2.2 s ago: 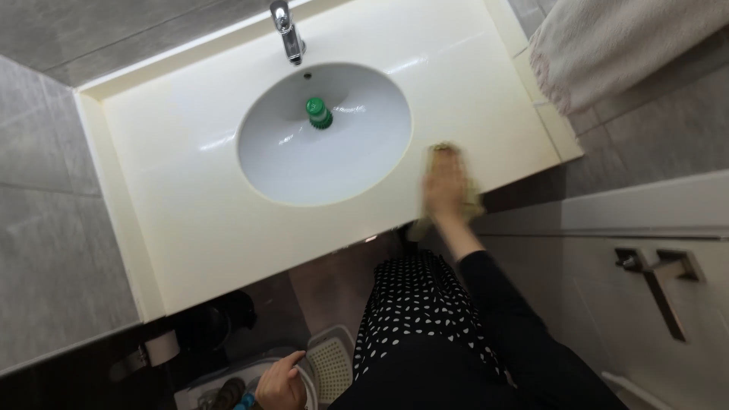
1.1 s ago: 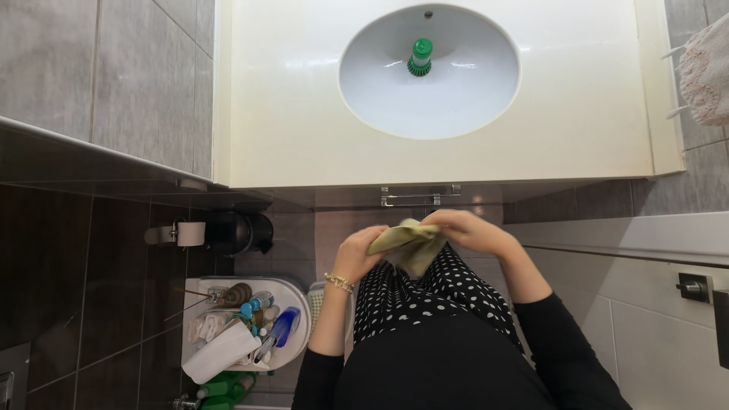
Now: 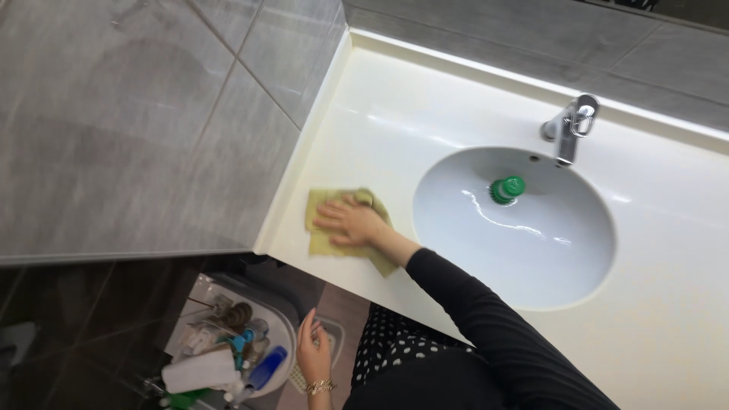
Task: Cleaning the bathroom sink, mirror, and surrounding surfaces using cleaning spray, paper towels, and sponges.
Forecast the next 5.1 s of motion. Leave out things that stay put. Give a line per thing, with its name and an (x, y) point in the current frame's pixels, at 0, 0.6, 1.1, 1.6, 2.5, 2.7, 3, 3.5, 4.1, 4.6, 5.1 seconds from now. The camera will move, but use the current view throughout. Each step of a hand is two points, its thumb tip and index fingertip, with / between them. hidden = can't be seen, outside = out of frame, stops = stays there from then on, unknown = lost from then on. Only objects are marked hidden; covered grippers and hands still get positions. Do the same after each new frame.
yellow cleaning cloth: (344, 224) (482, 127) (364, 144) (389, 288) (578, 160) (573, 192) (654, 277) (555, 271) hidden hidden hidden
left hand: (321, 330)/(315, 311) (341, 281)/(346, 273) (338, 293)/(343, 287) (362, 269)/(368, 264) (385, 272)/(392, 267) (387, 276)/(395, 271) (362, 295)/(370, 290) (331, 322)/(336, 311) outside outside outside
right hand: (335, 242)/(317, 224) (488, 114)/(503, 112) (349, 135)/(357, 113) (417, 313)/(401, 306) (602, 174)/(617, 150) (624, 215)/(634, 201) (660, 272)/(669, 270) (560, 270)/(566, 257) (274, 358)/(257, 348) outside (90, 407)/(72, 407)

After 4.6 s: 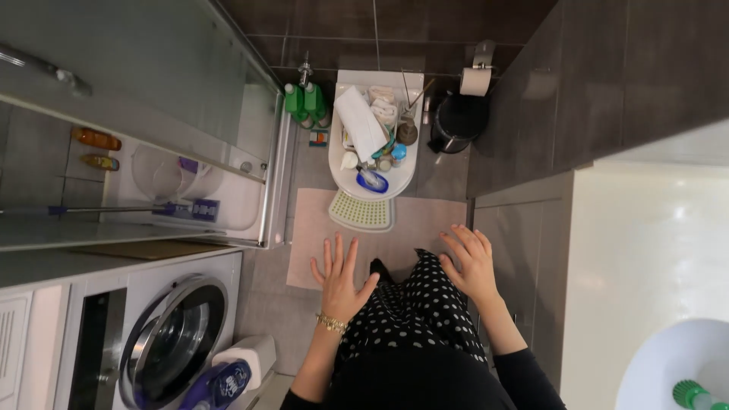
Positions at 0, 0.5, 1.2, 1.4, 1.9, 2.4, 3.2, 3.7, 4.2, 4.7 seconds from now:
green detergent bottle: (316, 105) (316, 105) (316, 105) (316, 105) (326, 102) (327, 123) (410, 181) (565, 330) (648, 351) (643, 337)
white bottle cap: (310, 87) hidden hidden hidden hidden (316, 106) (482, 181) outside outside outside
left hand: (378, 275)/(355, 238) (349, 200)/(325, 175) (319, 202)/(311, 194) (315, 207)/(310, 198) (304, 191)/(292, 174) (306, 186)/(297, 172) (403, 221)/(407, 195) (541, 351)/(552, 324) (638, 386)/(631, 351) (654, 377)/(628, 339)
right hand: (444, 255)/(445, 235) (420, 159)/(415, 140) (326, 114)/(329, 110) (324, 121)/(330, 115) (319, 108)/(339, 107) (319, 136)/(338, 131) (454, 173)/(467, 209) outside outside outside

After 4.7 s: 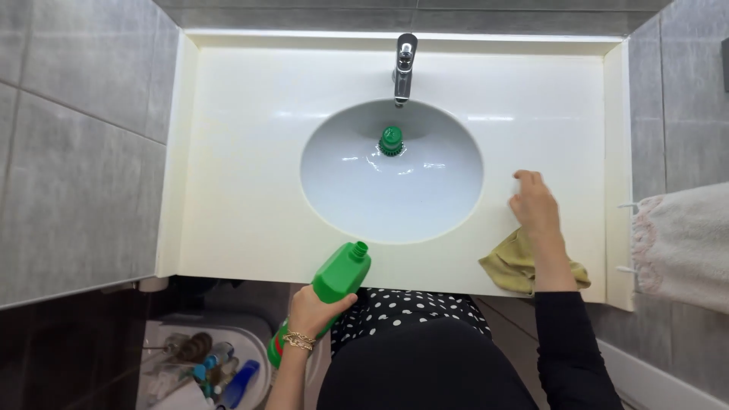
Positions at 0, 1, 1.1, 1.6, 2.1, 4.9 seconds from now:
green scrub brush: (391, 141) (415, 188) (418, 192) (387, 209) (389, 198) (372, 202)
green detergent bottle: (330, 287) (338, 290) (338, 289) (346, 287) (348, 281) (286, 334)
white bottle cap: (519, 184) (543, 211) stops
left hand: (354, 298)/(335, 295) (370, 292)/(348, 295) (370, 290)/(348, 295) (374, 294)/(348, 300) (368, 312)/(346, 304) (286, 337)/(270, 336)
right hand: (514, 197)/(515, 177) (421, 192)/(420, 169) (425, 197)/(423, 175) (394, 211)/(389, 190) (393, 209)/(389, 186) (387, 200)/(392, 187)

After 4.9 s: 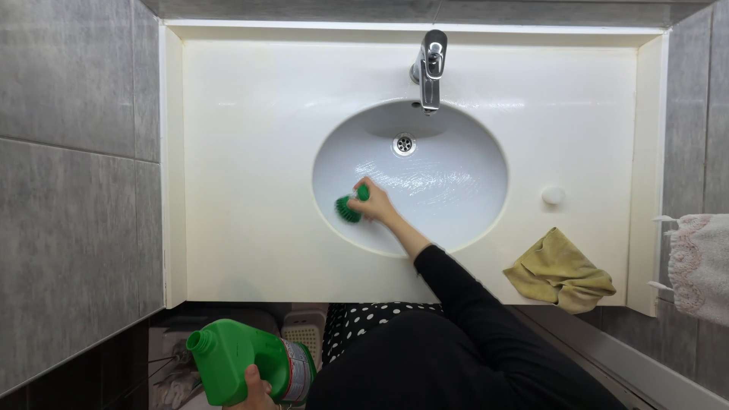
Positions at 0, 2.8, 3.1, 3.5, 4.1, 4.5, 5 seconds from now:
green scrub brush: (353, 204) (419, 224) (365, 185) (410, 169) (352, 228) (356, 237) (355, 254)
green detergent bottle: (248, 362) hidden (283, 398) (285, 394) (282, 394) (285, 390) (280, 395)
right hand: (361, 205)/(367, 190) (417, 231)/(410, 217) (366, 199)/(369, 182) (407, 180)/(409, 164) (363, 234)/(360, 217) (365, 241)/(362, 223) (362, 256)/(359, 238)

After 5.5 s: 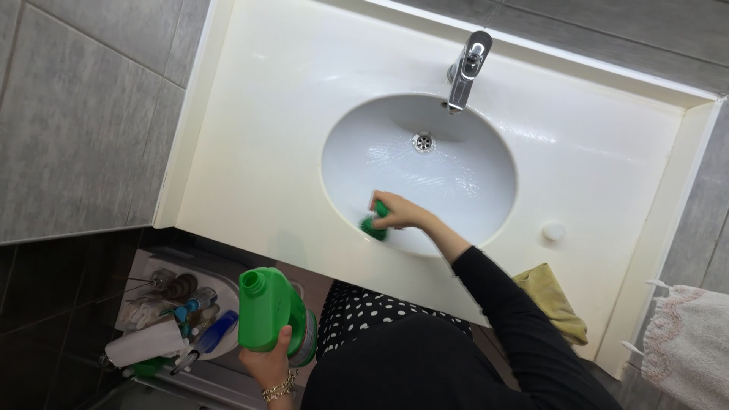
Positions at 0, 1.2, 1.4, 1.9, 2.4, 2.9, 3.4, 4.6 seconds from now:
green scrub brush: (377, 221) (446, 141) stops
green detergent bottle: (273, 313) (422, 278) (384, 307) outside outside outside outside outside
white bottle cap: (554, 232) (541, 238) (437, 283) outside outside outside outside outside
left hand: (285, 323)/(267, 318) (433, 314)/(407, 288) (416, 340)/(386, 307) outside outside outside outside (164, 398)/(170, 402)
right hand: (379, 221)/(378, 204) (531, 242)/(538, 209) (446, 292)/(430, 263) outside outside outside outside unknown

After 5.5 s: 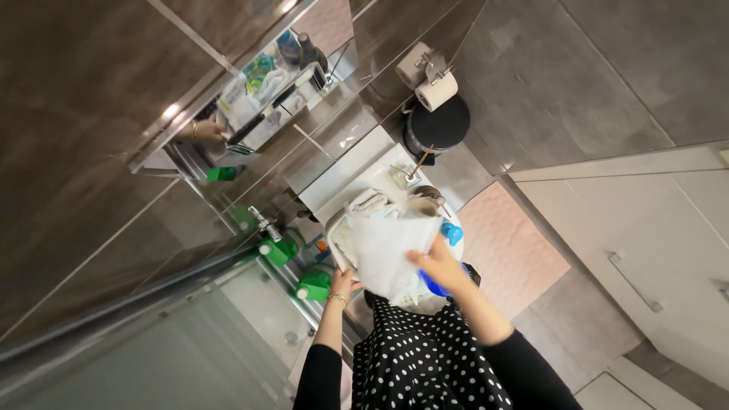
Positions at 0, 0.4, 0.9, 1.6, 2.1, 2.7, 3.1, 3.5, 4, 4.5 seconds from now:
paper towel roll: (391, 253) (662, 268) outside outside outside outside outside outside stops
wicker toiletry basket: (360, 237) (399, 248) (691, 232) outside outside outside stops
white wet wipes pack: (370, 262) (376, 262) (569, 242) outside outside outside outside outside outside outside
teal swimming goggles: hidden (442, 262) (728, 280) outside outside outside outside outside outside outside
left hand: (353, 268)/(352, 257) (362, 283)/(367, 276) (534, 250)/(530, 238) outside outside outside outside outside outside outside
right hand: (413, 255)/(414, 229) (677, 288)/(646, 255) outside outside outside outside outside outside outside outside

